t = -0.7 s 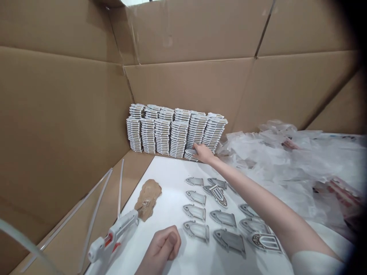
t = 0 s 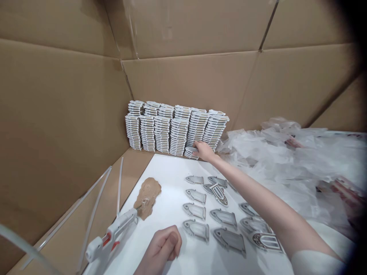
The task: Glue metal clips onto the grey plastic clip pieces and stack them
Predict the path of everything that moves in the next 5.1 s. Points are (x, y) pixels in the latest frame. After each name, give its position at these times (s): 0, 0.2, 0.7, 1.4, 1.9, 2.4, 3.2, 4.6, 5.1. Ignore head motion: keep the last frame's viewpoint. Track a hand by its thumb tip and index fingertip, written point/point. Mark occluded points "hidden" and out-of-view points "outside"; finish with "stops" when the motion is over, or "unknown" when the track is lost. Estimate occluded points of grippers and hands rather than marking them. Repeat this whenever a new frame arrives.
left hand: (178, 230)/(174, 255) (178, 230)/(174, 256) (179, 230)/(175, 256) (180, 232)/(176, 258) (180, 233)/(176, 259) (180, 233)/(176, 259) (180, 234)/(177, 260) (177, 205)/(182, 219) (191, 168)/(187, 160)
right hand: (194, 154)/(194, 148) (193, 153)/(194, 148) (195, 154)/(197, 147) (194, 159)/(200, 156) (195, 158)/(199, 157) (196, 160)/(199, 158) (195, 154)/(197, 147) (203, 155)/(203, 148) (198, 158)/(199, 150)

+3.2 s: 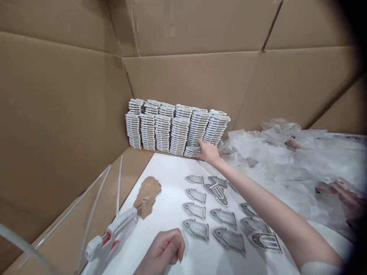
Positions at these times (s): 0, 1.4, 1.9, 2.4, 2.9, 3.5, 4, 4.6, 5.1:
left hand: (181, 234)/(178, 259) (178, 205)/(183, 219) (191, 168)/(188, 160) (190, 161)/(191, 158) (190, 160)/(190, 157) (192, 160)/(191, 156) stops
right hand: (196, 153)/(198, 146) (203, 154)/(203, 148) (199, 158)/(199, 150) unknown

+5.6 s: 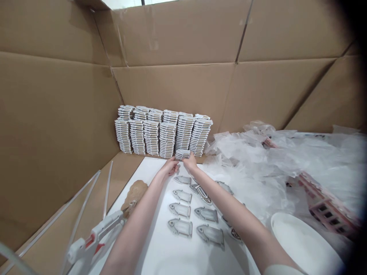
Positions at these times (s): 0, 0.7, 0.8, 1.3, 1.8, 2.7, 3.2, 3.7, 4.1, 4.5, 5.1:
grey arch-shaped clip piece with patterned face: (201, 192) (201, 192) (201, 192) (201, 192) (201, 192) (201, 192) (201, 192) (204, 194) (206, 192) outside outside
left hand: (180, 162)/(180, 159) (180, 163)/(180, 160) (179, 163)/(181, 160) (181, 162)/(181, 157) (182, 161)/(181, 157) (181, 163)/(181, 160) (179, 167)/(179, 163) (184, 186)/(187, 183) (179, 189)/(183, 184) (179, 192)/(183, 187) (180, 193)/(184, 187)
right hand: (182, 159)/(185, 151) (183, 159)/(185, 151) (183, 159)/(185, 151) (183, 159)/(186, 151) (184, 159)/(186, 152) (182, 159)/(184, 152) (187, 166)/(185, 160) (200, 195)/(202, 188) (209, 198)/(208, 189) outside/(229, 266) outside

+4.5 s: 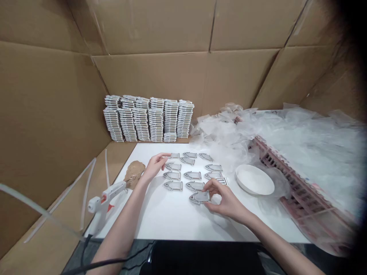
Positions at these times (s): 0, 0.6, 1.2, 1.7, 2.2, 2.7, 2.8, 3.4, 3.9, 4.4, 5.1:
grey arch-shaped clip piece with patterned face: (200, 198) (205, 203) (214, 198) (206, 172) (199, 150) (193, 131) (194, 131) (168, 128) (169, 131) stops
right hand: (207, 202)/(205, 193) (217, 207)/(213, 200) (222, 202)/(217, 192) unknown

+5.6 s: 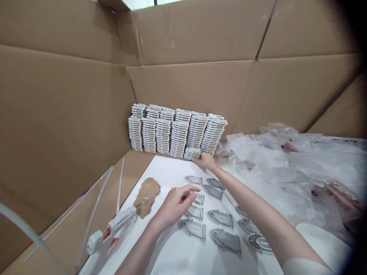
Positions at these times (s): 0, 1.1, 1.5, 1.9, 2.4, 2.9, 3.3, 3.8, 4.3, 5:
left hand: (195, 194)/(202, 193) (196, 194)/(201, 193) (189, 177)/(190, 170) (190, 165)/(188, 159) (189, 163)/(186, 158) (189, 163)/(186, 158) (190, 162)/(186, 157) (190, 162)/(186, 156) stops

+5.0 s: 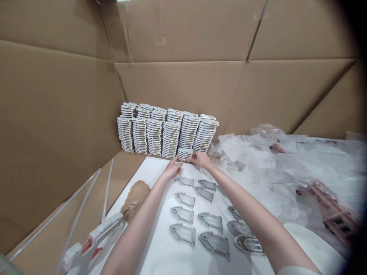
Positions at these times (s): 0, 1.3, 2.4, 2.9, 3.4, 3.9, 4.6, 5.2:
left hand: (182, 164)/(180, 155) (183, 164)/(181, 156) (185, 160)/(185, 153) (190, 161)/(182, 149) (215, 190)/(203, 165) (221, 209)/(210, 182) (215, 206)/(207, 183) (212, 203)/(206, 183)
right hand: (189, 159)/(192, 161) (187, 162)/(191, 163) (190, 161)/(194, 162) (220, 158)/(223, 168) outside outside outside (260, 254)/(257, 247)

